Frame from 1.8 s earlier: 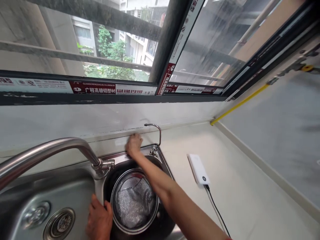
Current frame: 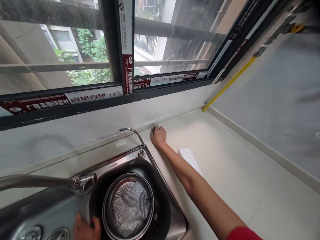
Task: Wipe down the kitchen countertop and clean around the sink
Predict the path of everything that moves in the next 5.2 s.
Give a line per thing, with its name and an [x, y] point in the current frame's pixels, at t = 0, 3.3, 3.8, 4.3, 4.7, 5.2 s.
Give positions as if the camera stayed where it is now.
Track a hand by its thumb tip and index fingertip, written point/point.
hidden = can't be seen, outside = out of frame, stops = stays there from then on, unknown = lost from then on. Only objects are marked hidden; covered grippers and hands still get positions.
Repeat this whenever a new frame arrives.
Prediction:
steel wool scrubber: [154, 130] hidden [108, 153] [84, 160] [88, 156] [94, 157]
left hand: [92, 214]/[80, 216] [95, 226]/[86, 217] [94, 225]/[85, 216] [94, 225]/[85, 217] [92, 223]/[82, 218] [92, 223]/[80, 218]

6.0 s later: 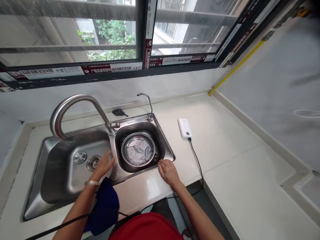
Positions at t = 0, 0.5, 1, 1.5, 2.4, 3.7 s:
dark blue cloth: [105, 207] [100, 215] [65, 226] [56, 217] [56, 217] hidden
left hand: [113, 159]/[111, 153] [95, 204]/[103, 190] [67, 201]/[65, 198] [71, 188]/[66, 190] [106, 171]/[109, 168] [83, 149]/[83, 152]

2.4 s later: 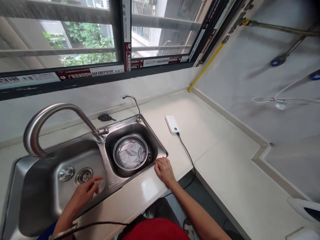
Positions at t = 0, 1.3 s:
left hand: [99, 182]/[102, 179] [69, 164]/[69, 167]

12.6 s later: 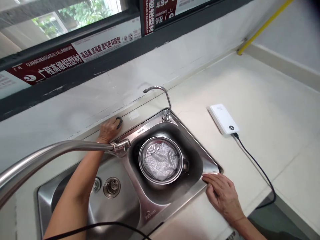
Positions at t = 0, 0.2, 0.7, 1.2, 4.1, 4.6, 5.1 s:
steel wool scrubber: [119, 122] [122, 121] [119, 122] [113, 124] [113, 125] [96, 135] [77, 146]
left hand: [121, 123]/[119, 124] [123, 121]/[121, 122] [119, 127]/[118, 121] [114, 128]/[114, 124] [112, 128]/[112, 123] unknown

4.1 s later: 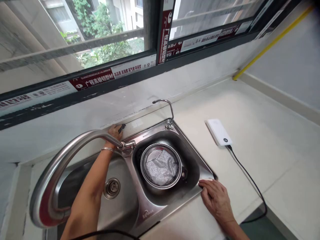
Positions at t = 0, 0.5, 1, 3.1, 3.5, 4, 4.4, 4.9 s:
steel wool scrubber: [122, 127] [106, 134] [89, 142] [154, 190] [137, 185] [152, 171] [153, 134] [163, 122]
right hand: [203, 188]/[198, 184] [203, 188]/[198, 185] [203, 187]/[199, 184] [201, 180]/[196, 182] [201, 180]/[196, 182] [202, 182]/[196, 182] stops

